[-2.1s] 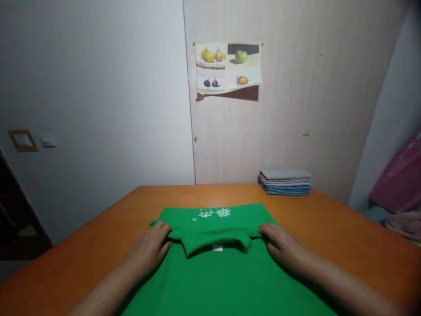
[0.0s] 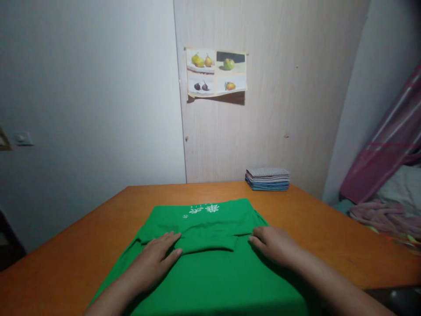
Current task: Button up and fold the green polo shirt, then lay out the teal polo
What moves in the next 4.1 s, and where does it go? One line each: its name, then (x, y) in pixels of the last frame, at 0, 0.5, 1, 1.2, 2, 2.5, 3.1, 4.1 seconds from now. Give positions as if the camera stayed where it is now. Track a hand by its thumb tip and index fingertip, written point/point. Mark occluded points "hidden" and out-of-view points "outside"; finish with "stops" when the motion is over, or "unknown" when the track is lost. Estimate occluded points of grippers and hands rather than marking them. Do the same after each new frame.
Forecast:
green polo shirt: (209, 262) (207, 253) (206, 253) (207, 255) (203, 257) (205, 243) (206, 231) (207, 254)
left hand: (179, 251)/(180, 237) (181, 209)/(184, 207) (176, 216)/(168, 211) (177, 216)/(169, 211) (210, 232)/(201, 216) unknown
right hand: (250, 237)/(254, 242) (225, 201)/(227, 195) (230, 212)/(237, 205) (230, 211)/(237, 204) unknown

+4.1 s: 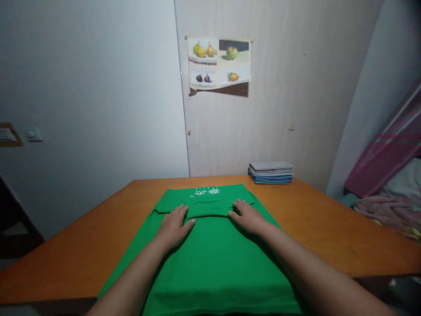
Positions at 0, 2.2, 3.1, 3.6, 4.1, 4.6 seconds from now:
green polo shirt: (210, 241) (212, 265) (208, 213) (209, 217) stops
left hand: (193, 220)/(188, 208) (98, 304)/(98, 295) (144, 193)/(145, 189) (162, 203)/(160, 202) (155, 202)/(152, 202) (140, 236)/(134, 243)
right hand: (229, 213)/(233, 204) (321, 263)/(313, 255) (263, 180)/(259, 179) (251, 193)/(251, 192) (246, 195)/(246, 193) (233, 209)/(232, 207)

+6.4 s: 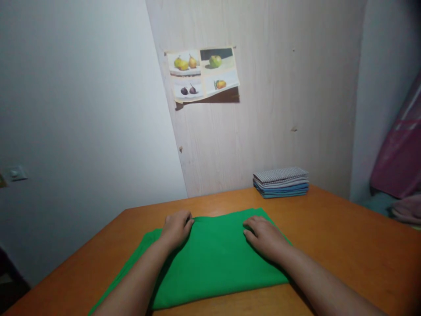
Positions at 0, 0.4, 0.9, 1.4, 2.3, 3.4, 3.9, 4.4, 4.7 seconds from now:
green polo shirt: (207, 257) (210, 256) (212, 253) (210, 253) (208, 256) (212, 250) (210, 253) (211, 250) (211, 254)
left hand: (192, 221)/(190, 223) (193, 228)/(191, 230) (193, 229)/(190, 231) (189, 228)/(188, 230) (179, 231)/(179, 230) (204, 234)/(203, 223) (171, 239)/(168, 229) (208, 226)/(206, 216) (224, 234)/(218, 221)
right hand: (245, 231)/(244, 226) (252, 225)/(251, 221) (268, 221)/(268, 223) (267, 215)/(267, 213) (248, 234)/(250, 221) (243, 234)/(244, 219) (242, 237)/(244, 223) (240, 236)/(243, 222) (248, 229)/(254, 217)

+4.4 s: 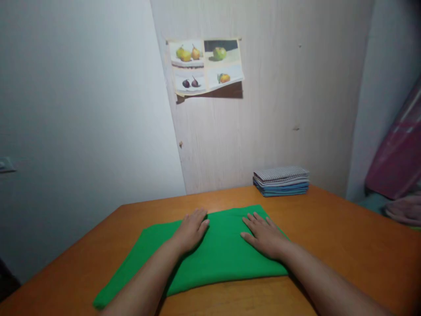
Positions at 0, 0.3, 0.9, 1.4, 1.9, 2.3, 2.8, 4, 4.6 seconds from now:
left hand: (209, 224)/(207, 213) (225, 232)/(219, 219) unknown
right hand: (241, 234)/(244, 220) (249, 227)/(254, 215) (233, 230)/(236, 217) (244, 224)/(251, 212) (245, 225)/(251, 213) (244, 224)/(250, 214) (237, 228)/(243, 214) (255, 250)/(257, 229) (240, 234)/(245, 218)

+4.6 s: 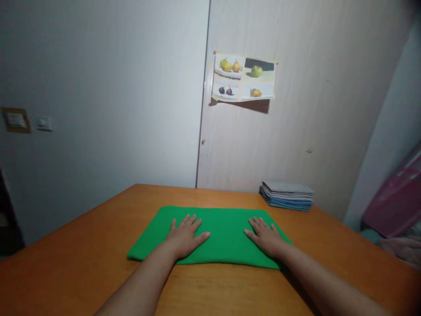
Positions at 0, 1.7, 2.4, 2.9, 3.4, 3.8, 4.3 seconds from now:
green polo shirt: (214, 235) (216, 235) (225, 235) (227, 236) (230, 235) (229, 235) (226, 235)

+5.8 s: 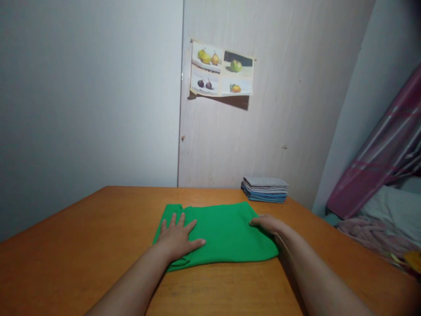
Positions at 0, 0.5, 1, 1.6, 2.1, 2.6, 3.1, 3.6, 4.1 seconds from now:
green polo shirt: (214, 233) (206, 233) (200, 235) stops
right hand: (250, 224)/(249, 227) (234, 220)/(229, 215) (211, 237)/(207, 223) (214, 212)/(212, 211) (202, 225)/(204, 217) (201, 224)/(210, 224) (210, 218)/(210, 221) (202, 229)/(201, 221) (222, 217)/(226, 217)

